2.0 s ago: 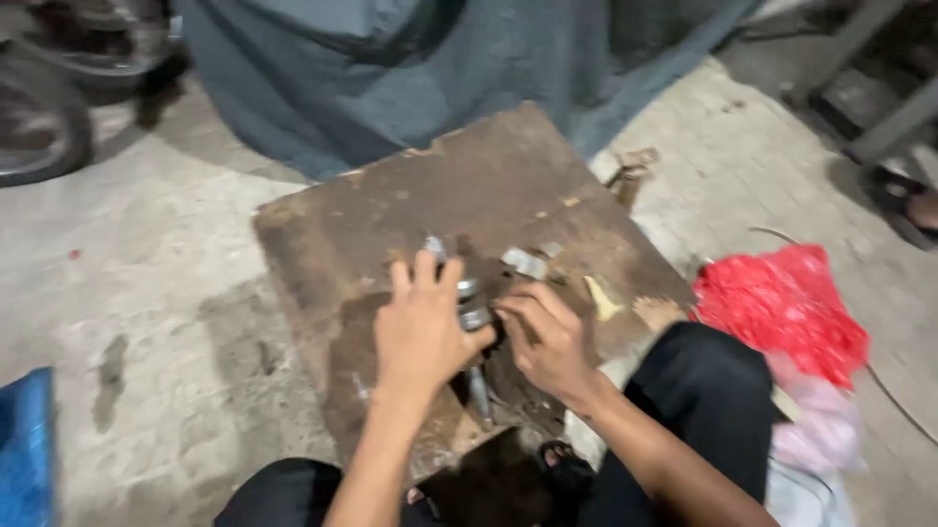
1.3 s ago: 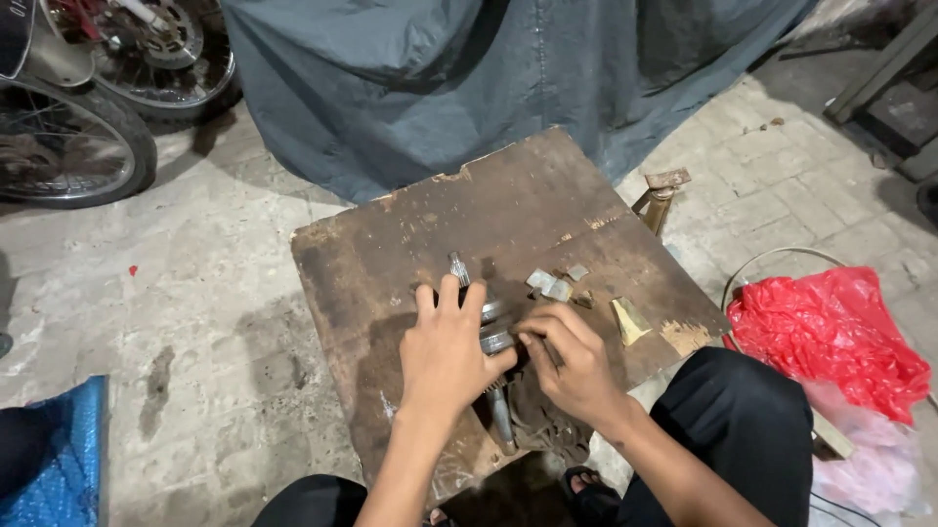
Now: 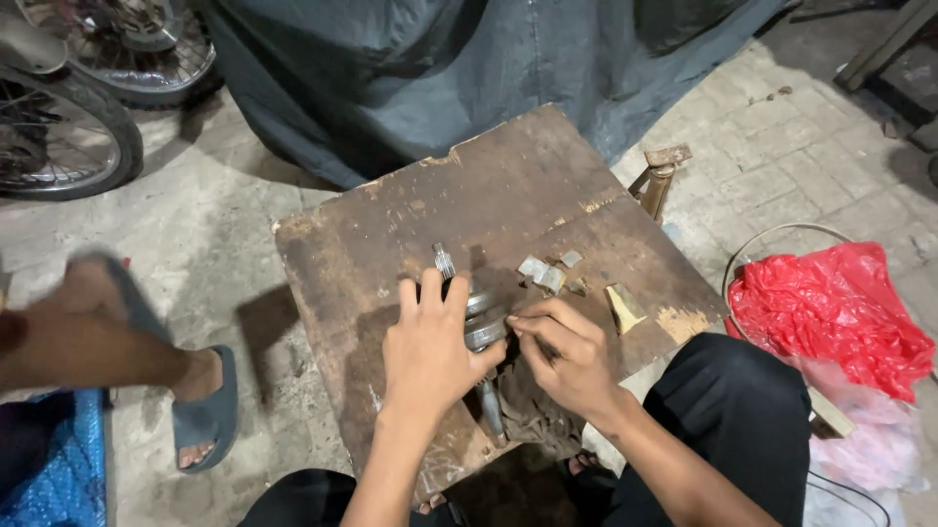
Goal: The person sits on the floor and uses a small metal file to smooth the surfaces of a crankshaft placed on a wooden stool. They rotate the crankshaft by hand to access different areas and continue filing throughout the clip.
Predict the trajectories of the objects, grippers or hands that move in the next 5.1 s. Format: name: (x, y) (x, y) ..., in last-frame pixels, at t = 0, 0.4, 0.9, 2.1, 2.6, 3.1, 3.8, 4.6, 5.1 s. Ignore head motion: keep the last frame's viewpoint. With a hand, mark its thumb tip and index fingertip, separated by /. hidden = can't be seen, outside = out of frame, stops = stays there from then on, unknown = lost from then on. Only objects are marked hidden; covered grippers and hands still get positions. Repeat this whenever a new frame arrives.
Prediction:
small abrasive piece (file): (509, 321) (517, 329) (562, 346) (572, 321) (566, 333) (568, 324) (489, 296) (515, 318) (502, 347)
left hand: (497, 351)/(460, 286) (477, 356)/(448, 276) (575, 466)/(579, 465) outside/(606, 525) unknown
right hand: (521, 325)/(512, 328) (525, 335)/(520, 331) (579, 366)/(568, 349) (588, 315)/(585, 330) (583, 326)/(589, 340) (586, 321)/(585, 330) (500, 304)/(486, 298) (528, 336)/(522, 325) (513, 358)/(508, 350)

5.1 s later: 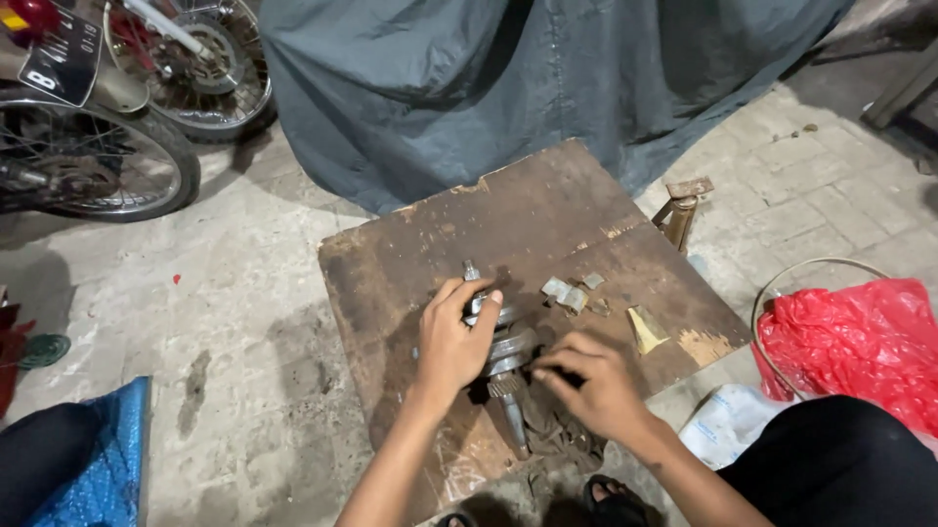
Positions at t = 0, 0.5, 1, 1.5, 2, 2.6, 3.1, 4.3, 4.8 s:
small abrasive piece (file): (529, 367) hidden hidden hidden hidden hidden (593, 397) (578, 400) (586, 396)
right hand: (540, 379)/(536, 371) (582, 407)/(558, 395) (578, 412)/(566, 395) (602, 430)/(585, 411) (601, 435)/(595, 421) (601, 429)/(604, 427) (598, 406)/(599, 391) (584, 407)/(592, 392) (594, 408)/(595, 396)

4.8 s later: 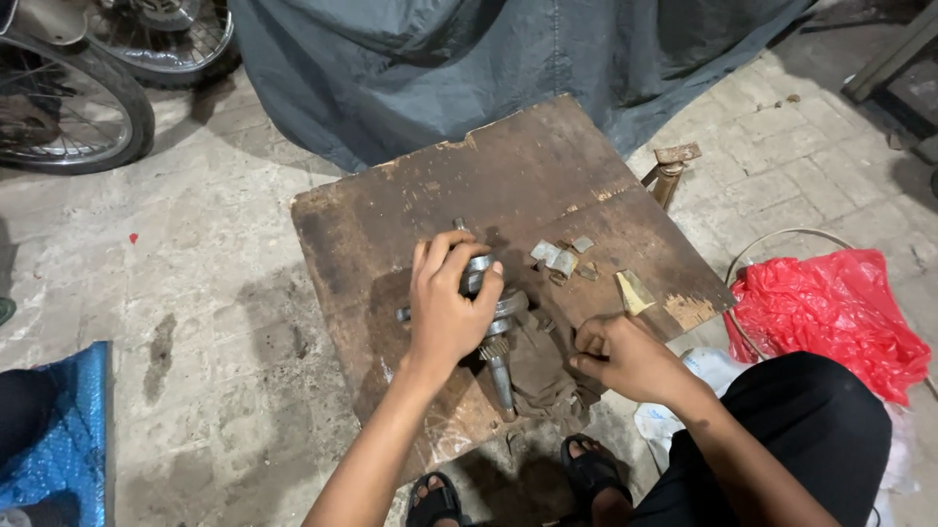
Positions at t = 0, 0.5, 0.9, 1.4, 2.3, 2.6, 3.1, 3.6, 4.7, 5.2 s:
small abrasive piece (file): (573, 356) (587, 337) (585, 337) (585, 327) (590, 319) (592, 311) (584, 315) (573, 344) (523, 283) (518, 295)
right hand: (581, 367)/(582, 356) (596, 346)/(589, 337) (591, 348)/(588, 342) (586, 336)/(591, 346) (595, 332)/(590, 324) (597, 317)/(591, 307) (590, 326)/(581, 319) (577, 361)/(572, 334) (534, 332)/(525, 285) (530, 321)/(523, 290)

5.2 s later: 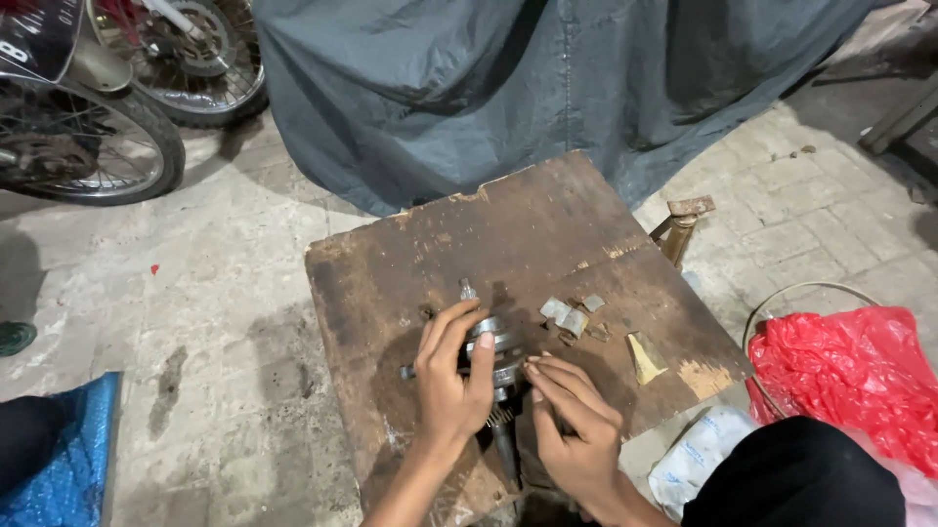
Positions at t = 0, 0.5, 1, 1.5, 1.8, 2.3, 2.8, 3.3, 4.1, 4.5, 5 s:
right hand: (538, 390)/(531, 359) (539, 375)/(532, 353) (551, 371)/(547, 361) (552, 385)/(539, 365) (545, 384)/(536, 369) (544, 387)/(537, 376) (545, 375)/(539, 374) (543, 376)/(536, 381) (543, 367)/(535, 383) (542, 372)/(538, 374) (550, 362)/(539, 379)

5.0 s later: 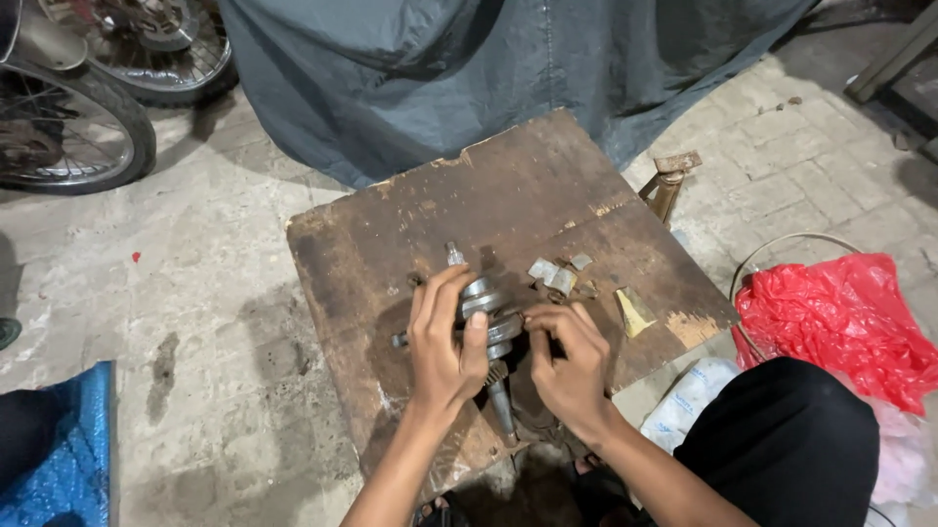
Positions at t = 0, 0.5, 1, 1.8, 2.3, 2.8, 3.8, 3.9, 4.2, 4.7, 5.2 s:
steel crankshaft: (479, 321) (472, 323) (468, 322) (458, 325) (468, 325) (479, 323) (476, 317) (477, 317) (483, 325) stops
small abrasive piece (file): (523, 318) (519, 321) (517, 322) (509, 327) (512, 327) (510, 318) (540, 319) (544, 316) (545, 323) (542, 334) (535, 330)
left hand: (477, 311)/(477, 275) (464, 313)/(469, 278) (453, 310)/(462, 281) (424, 309)/(442, 289) (454, 303)/(453, 286) (481, 301)/(477, 279) (499, 306)/(483, 280) (508, 312)/(489, 284) (544, 357)/(527, 334) (541, 353)/(531, 354) (520, 351)/(506, 325)
right hand: (534, 320)/(523, 336) (530, 321)/(521, 327) (524, 324)/(518, 326) (516, 328)/(511, 329) (519, 326)/(514, 327) (524, 319)/(514, 320) (543, 324)/(539, 321) (548, 321)/(546, 316) (555, 327)/(556, 315) (551, 340)/(544, 326) (541, 336)/(537, 333)

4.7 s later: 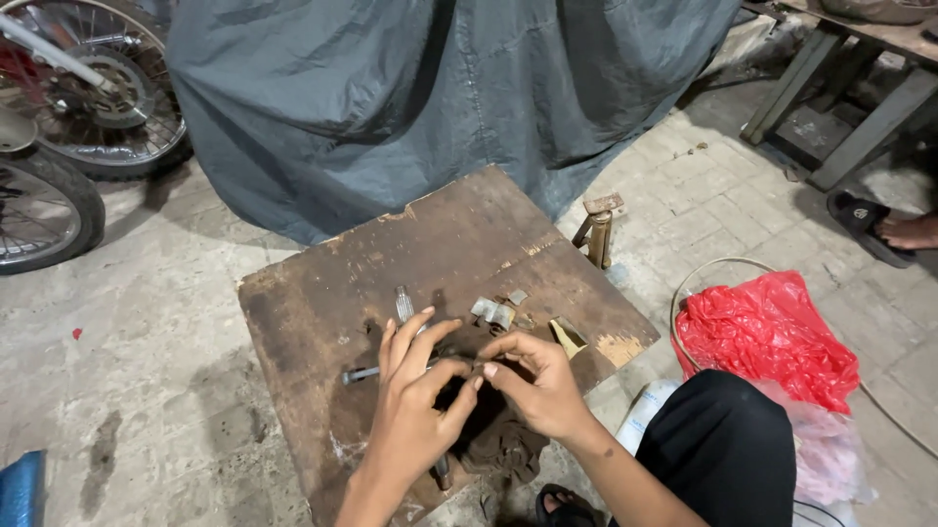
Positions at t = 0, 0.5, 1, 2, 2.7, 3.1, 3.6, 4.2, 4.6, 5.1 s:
steel crankshaft: (425, 363) (425, 363) (423, 367) (380, 375) (422, 349) (429, 348) (429, 354) (424, 360) stops
small abrasive piece (file): (479, 367) (475, 365) (476, 360) (470, 361) (473, 353) (474, 351) (467, 343) (463, 348) (458, 355) (461, 356)
left hand: (477, 385)/(469, 387) (462, 387)/(448, 363) (432, 400)/(425, 318) (415, 390)/(361, 339) (446, 377)/(407, 319) (455, 375)/(411, 312) (455, 372)/(419, 306) (450, 380)/(416, 315) stops
right hand: (489, 373)/(482, 360) (482, 371)/(479, 368) (483, 366)/(477, 360) (479, 366)/(474, 362) (481, 364)/(479, 363) (482, 356)/(480, 354) (475, 357)/(468, 346) (473, 383)/(464, 351) (473, 390)/(463, 353) (475, 394)/(464, 354)

